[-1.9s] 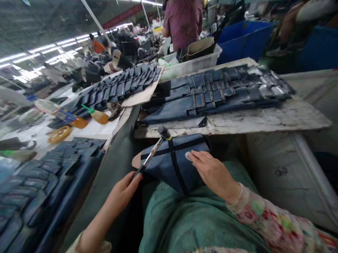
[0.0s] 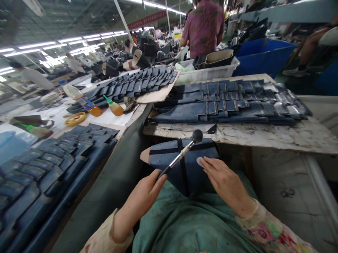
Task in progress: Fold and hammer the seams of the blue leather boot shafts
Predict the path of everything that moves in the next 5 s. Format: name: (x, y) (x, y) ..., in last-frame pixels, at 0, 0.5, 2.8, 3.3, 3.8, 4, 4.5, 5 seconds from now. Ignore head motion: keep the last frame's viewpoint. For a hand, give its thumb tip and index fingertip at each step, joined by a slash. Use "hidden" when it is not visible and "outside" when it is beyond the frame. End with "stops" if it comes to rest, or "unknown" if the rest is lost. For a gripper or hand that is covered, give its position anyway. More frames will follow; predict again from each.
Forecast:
small hammer with metal shaft and black grip: (179, 157) (147, 164) hidden hidden hidden hidden (199, 133) (199, 133)
blue leather boot shaft: hidden hidden hidden hidden (125, 64) (148, 99) (180, 145) (187, 163)
small metal scraper with wooden handle: (201, 162) (201, 162) hidden hidden hidden (246, 43) (201, 113) (222, 129)
left hand: (165, 176)/(165, 181) (133, 183)/(133, 187) unknown

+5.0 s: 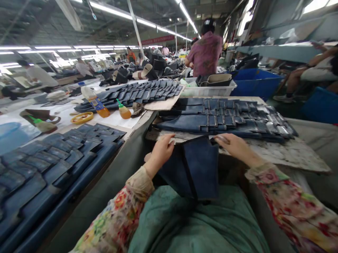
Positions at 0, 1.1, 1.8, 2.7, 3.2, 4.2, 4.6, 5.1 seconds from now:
blue leather boot shaft: (190, 167) (192, 175) (180, 163) (188, 172) (183, 170) (183, 168) (183, 168) (182, 172)
small metal scraper with wooden handle: (223, 139) (221, 171) (218, 149) (194, 154) (188, 154) (185, 155) (181, 151) (178, 154)
left hand: (172, 142)/(174, 136) (199, 158)/(200, 155) (213, 160)/(213, 155) (188, 159)/(191, 154) (179, 169)/(180, 157) (180, 164)/(183, 157) (180, 163)/(182, 156) (171, 164)/(173, 156)
right hand: (219, 140)/(217, 139) (222, 170)/(213, 161) (220, 155)/(217, 148) (197, 160)/(193, 152) (191, 159)/(187, 154) (188, 158)/(184, 156) (185, 155)/(180, 153) (181, 158)/(176, 154)

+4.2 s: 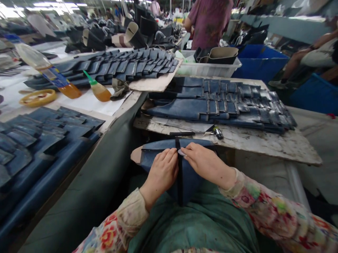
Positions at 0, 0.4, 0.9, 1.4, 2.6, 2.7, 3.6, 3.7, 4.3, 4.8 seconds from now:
small hammer with metal shaft and black grip: (196, 134) (196, 134) (196, 134) (196, 134) (196, 134) (198, 133) (153, 157) (148, 154) (152, 158) (176, 161)
blue leather boot shaft: (180, 169) (179, 168) (179, 174) (173, 174) (180, 169) stops
small metal scraper with wooden handle: (182, 153) (177, 147) (174, 152) (155, 153) (188, 157) (187, 157) (194, 164) (194, 163) (195, 164) (196, 167)
left hand: (177, 163)/(179, 155) (176, 162)/(179, 153) (165, 164)/(167, 153) (151, 163)/(152, 153) (170, 135)/(170, 131) (181, 133)/(181, 129) (141, 178)/(138, 185) (142, 183)/(142, 186) (145, 184)/(145, 184) (168, 174)/(164, 181)
right hand: (186, 157)/(181, 153) (183, 153)/(176, 149) (178, 157)/(171, 152) (158, 157)/(154, 154) (192, 165)/(185, 156) (192, 165)/(185, 156) (199, 172)/(191, 163) (199, 172)/(191, 163) (200, 173)/(192, 163) (203, 175)/(194, 164)

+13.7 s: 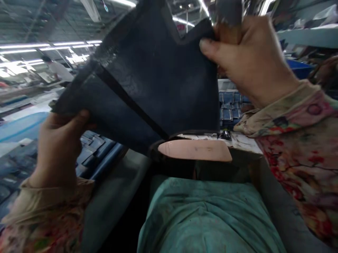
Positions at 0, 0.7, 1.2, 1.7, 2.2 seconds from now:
blue leather boot shaft: (148, 88) (199, 157) (202, 164) (203, 165) (191, 157)
small metal scraper with wooden handle: (229, 21) (240, 140) (228, 151) (234, 163) (246, 155)
left hand: (92, 116)/(88, 106) (169, 146)/(167, 142) (206, 144)/(208, 135) (209, 151)/(219, 146) (216, 152)/(221, 148)
right hand: (199, 52)/(212, 59) (237, 139)/(238, 143) (228, 152)/(225, 151) (232, 162)/(226, 153) (241, 155)/(237, 149)

